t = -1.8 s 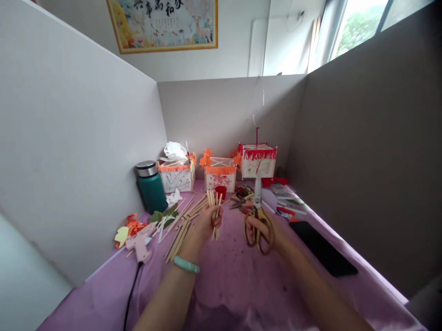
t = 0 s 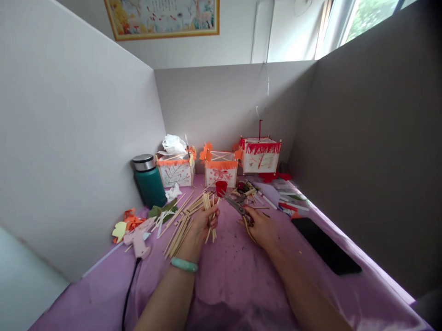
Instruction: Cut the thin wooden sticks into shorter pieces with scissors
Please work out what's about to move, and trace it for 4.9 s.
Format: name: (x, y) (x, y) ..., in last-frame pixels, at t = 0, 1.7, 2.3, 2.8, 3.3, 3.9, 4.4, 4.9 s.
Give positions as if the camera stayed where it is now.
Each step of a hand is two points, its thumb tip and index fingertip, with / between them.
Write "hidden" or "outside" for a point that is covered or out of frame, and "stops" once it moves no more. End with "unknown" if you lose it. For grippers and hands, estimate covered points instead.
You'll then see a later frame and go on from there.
gold-handled scissors: (242, 212) (248, 214) (259, 210) (266, 209) (274, 207) (256, 212) (249, 213) (242, 216)
bundle of thin wooden sticks: (210, 217) (205, 216) (213, 218) (209, 217) (217, 228) (223, 231) (217, 225) (212, 224)
single thin wooden stick: hidden (219, 217) (229, 208) (234, 208) (243, 218) (230, 235) (221, 227) (215, 224)
left hand: (221, 205)/(219, 201) (212, 197)/(209, 204) (222, 203)/(218, 202) (219, 203)/(216, 202) (231, 224)/(234, 221) (241, 223)/(238, 230) (228, 214)/(231, 211) (222, 209)/(222, 207)
right hand: (240, 219)/(243, 208) (239, 215)/(240, 211) (246, 208)/(249, 206) (255, 206)/(257, 203) (262, 202)/(264, 202) (244, 213)/(245, 208) (247, 215)/(246, 209) (244, 220)/(242, 212)

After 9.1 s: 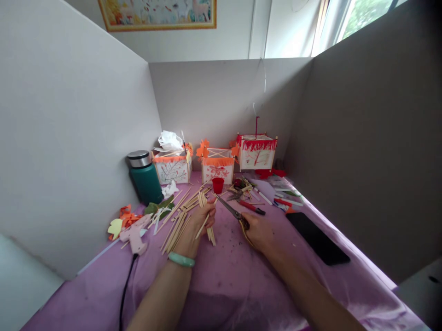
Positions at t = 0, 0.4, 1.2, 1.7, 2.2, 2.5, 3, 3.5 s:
right hand: (243, 220)/(243, 222) (243, 218)/(239, 215) (243, 219)/(238, 218) (242, 220)/(239, 221) (242, 220)/(240, 222) (242, 220)/(240, 221) (242, 221)/(240, 221) (244, 217)/(241, 210)

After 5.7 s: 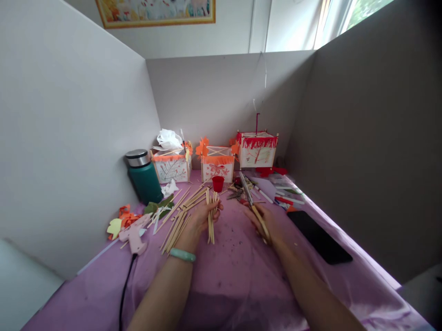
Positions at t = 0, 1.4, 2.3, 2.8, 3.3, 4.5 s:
gold-handled scissors: (253, 208) (239, 216) stops
right hand: (245, 210)/(243, 207) (242, 219)/(239, 212) (243, 220)/(240, 218) (243, 221)/(243, 222) (242, 221)/(240, 216) (243, 221)/(240, 218)

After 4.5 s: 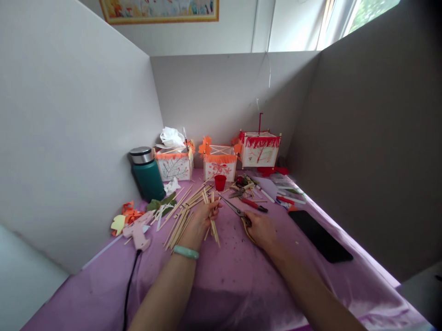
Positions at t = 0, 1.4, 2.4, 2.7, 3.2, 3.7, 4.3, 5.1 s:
gold-handled scissors: (242, 215) (240, 216) (254, 210) (262, 207) (260, 206) (247, 209) (245, 214) (244, 215)
bundle of thin wooden sticks: (211, 218) (209, 217) (210, 212) (213, 213) (221, 225) (213, 217) stops
single thin wooden stick: (211, 220) (209, 220) (228, 206) (232, 201) (228, 220) (216, 211) (211, 212) (211, 213)
left hand: (221, 201)/(218, 201) (219, 203)/(217, 204) (214, 194)/(213, 194) (216, 197)/(218, 193) (236, 216)/(238, 213) (223, 204)/(225, 199) (222, 200)/(220, 199) (220, 202)/(221, 198)
right hand: (245, 219)/(242, 216) (245, 220)/(242, 217) (244, 213)/(243, 207) (252, 208)/(251, 203) (250, 211)/(247, 204) (249, 212)/(246, 205) (245, 217)/(243, 209) (247, 217)/(244, 216)

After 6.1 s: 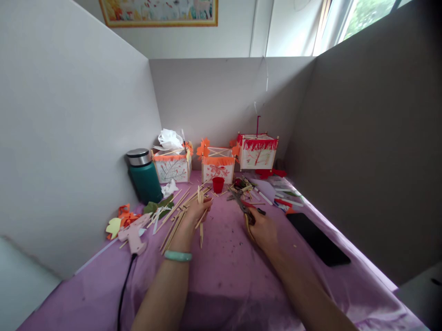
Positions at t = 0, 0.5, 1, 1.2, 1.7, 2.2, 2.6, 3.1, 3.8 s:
gold-handled scissors: (245, 211) (245, 212) (252, 223) (250, 225) (251, 215) (247, 212) (242, 215) stops
bundle of thin wooden sticks: (201, 215) (205, 215) (209, 215) (209, 218) stops
single thin wooden stick: (202, 216) (200, 235) (200, 235) (200, 235) hidden hidden hidden hidden hidden
right hand: (247, 214)/(245, 211) (244, 214)/(241, 210) (245, 209)/(235, 225) (245, 211)/(235, 225) (244, 215)/(238, 211) (249, 214)/(245, 203) (246, 219)/(243, 207) (246, 220)/(242, 210) (246, 222)/(242, 211)

